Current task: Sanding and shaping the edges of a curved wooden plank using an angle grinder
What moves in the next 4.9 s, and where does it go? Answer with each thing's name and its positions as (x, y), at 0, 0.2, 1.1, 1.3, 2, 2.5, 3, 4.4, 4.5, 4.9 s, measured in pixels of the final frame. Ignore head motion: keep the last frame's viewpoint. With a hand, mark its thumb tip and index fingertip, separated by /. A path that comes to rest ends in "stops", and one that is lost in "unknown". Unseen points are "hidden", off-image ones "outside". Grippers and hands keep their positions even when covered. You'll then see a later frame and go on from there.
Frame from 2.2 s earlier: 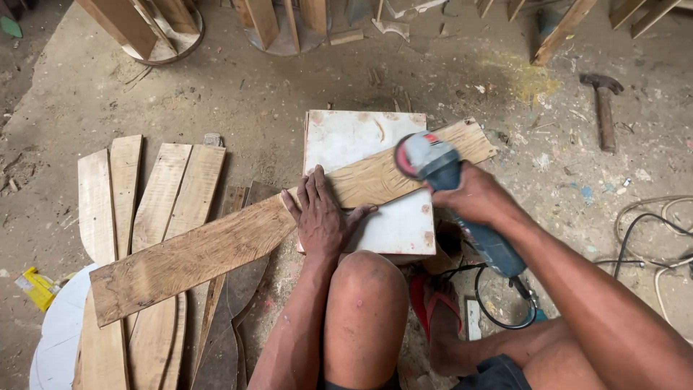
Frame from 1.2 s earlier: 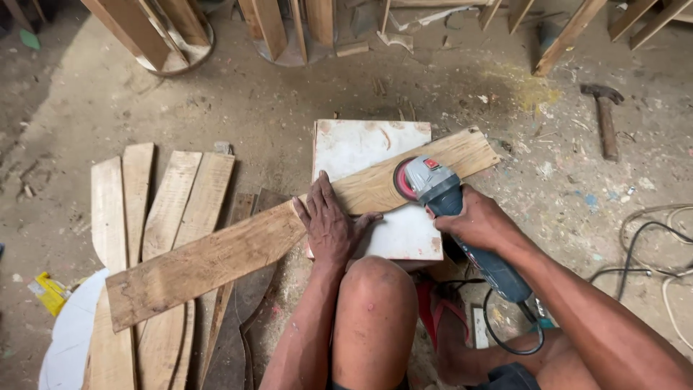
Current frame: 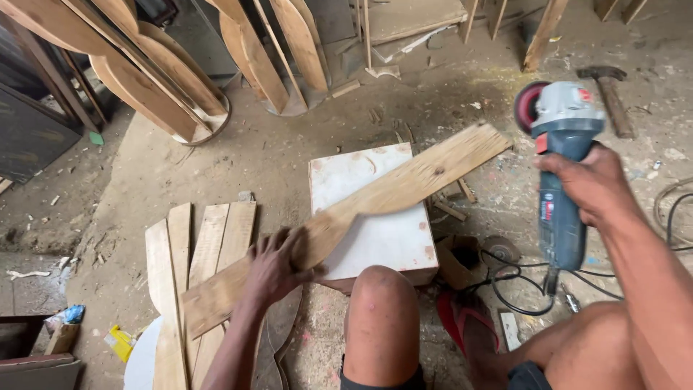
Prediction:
curved wooden plank: (344, 217) (392, 190) (395, 195) (409, 181) (416, 164) (410, 166) (420, 160) (392, 174) (389, 176) (384, 179)
blue angle grinder: (563, 173) (507, 193) (469, 195) (472, 197) (389, 219) (350, 241) (416, 205) (360, 232) (351, 234) (331, 245)
left hand: (320, 285)/(303, 225) (369, 260)/(348, 204) (239, 275)/(251, 278) (265, 261)/(274, 283) (305, 244)/(305, 253) (318, 259)/(308, 253) (315, 260)/(307, 254) (312, 263)/(307, 260) (312, 263)/(305, 258) (310, 263)/(301, 258)
right hand: (541, 165)/(548, 157) (487, 186)/(493, 174) (449, 192)/(467, 199) (449, 195)/(466, 200) (360, 223)/(388, 199) (324, 250)/(347, 223) (385, 210)/(411, 193) (332, 242)/(357, 212) (325, 246)/(349, 216) (306, 259)/(326, 225)

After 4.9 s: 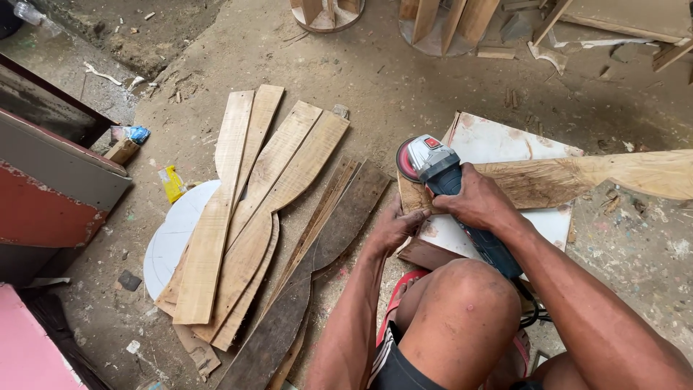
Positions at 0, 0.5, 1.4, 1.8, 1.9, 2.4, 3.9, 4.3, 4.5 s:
curved wooden plank: (590, 171) (589, 168) (603, 170) (607, 167) (614, 166) (611, 173) (616, 170) (616, 168) (614, 173)
blue angle grinder: (459, 203) (450, 198) (497, 206) (569, 210) (584, 210) (629, 205) (635, 207) (621, 203) (629, 214)
right hand: (430, 202)/(458, 178) (425, 195)/(452, 177) (462, 198)/(497, 187) (533, 195)/(572, 189) (548, 197)/(583, 193) (604, 189)/(621, 197) (604, 191)/(642, 193) (587, 187)/(629, 189) (599, 198)/(624, 202)

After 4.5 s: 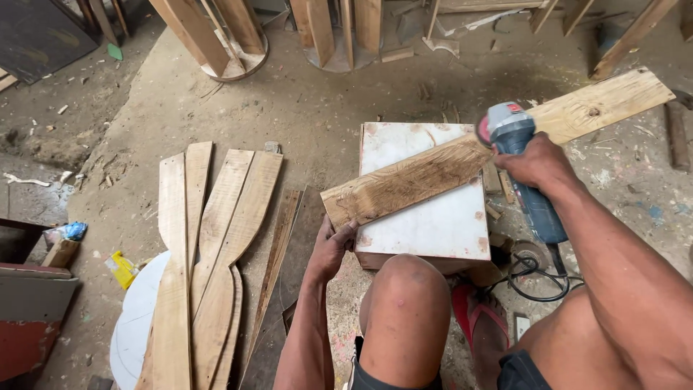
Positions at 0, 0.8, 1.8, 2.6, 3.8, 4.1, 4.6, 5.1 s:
curved wooden plank: (493, 141) (479, 141) (476, 139) (484, 133) (491, 135) (486, 135) stops
blue angle grinder: (524, 170) (402, 209) (376, 213) (446, 194) (428, 200) (480, 179) (513, 172) (411, 196)
right hand: (495, 164)/(517, 160) (375, 212)/(397, 188) (350, 219)/(372, 191) (418, 194)/(446, 174) (400, 196)/(426, 177) (442, 179)/(475, 164) (478, 170)/(512, 159) (383, 195)/(407, 174)

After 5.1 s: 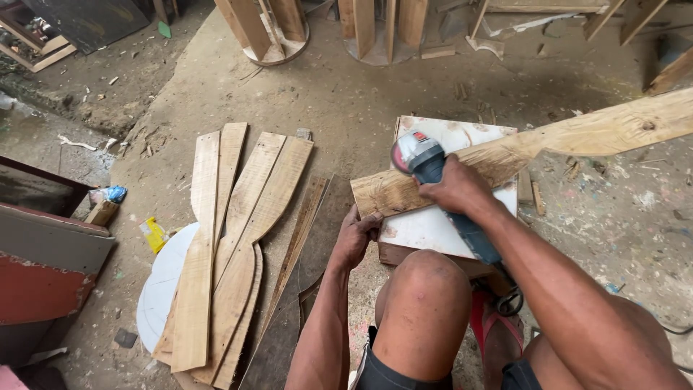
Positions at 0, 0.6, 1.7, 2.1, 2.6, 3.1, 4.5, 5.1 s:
blue angle grinder: (446, 195) (528, 182) (437, 222) (530, 198) (523, 194) (440, 212) (460, 227) (566, 195)
left hand: (380, 217)/(375, 208) (379, 214)/(374, 208) (357, 200)/(369, 208) stops
right hand: (419, 190)/(445, 173) (493, 175)/(526, 169) (415, 221)/(438, 200) (502, 187)/(533, 176) (496, 186)/(527, 174) (414, 208)/(438, 190) (435, 225)/(459, 206) (534, 184)/(571, 178)

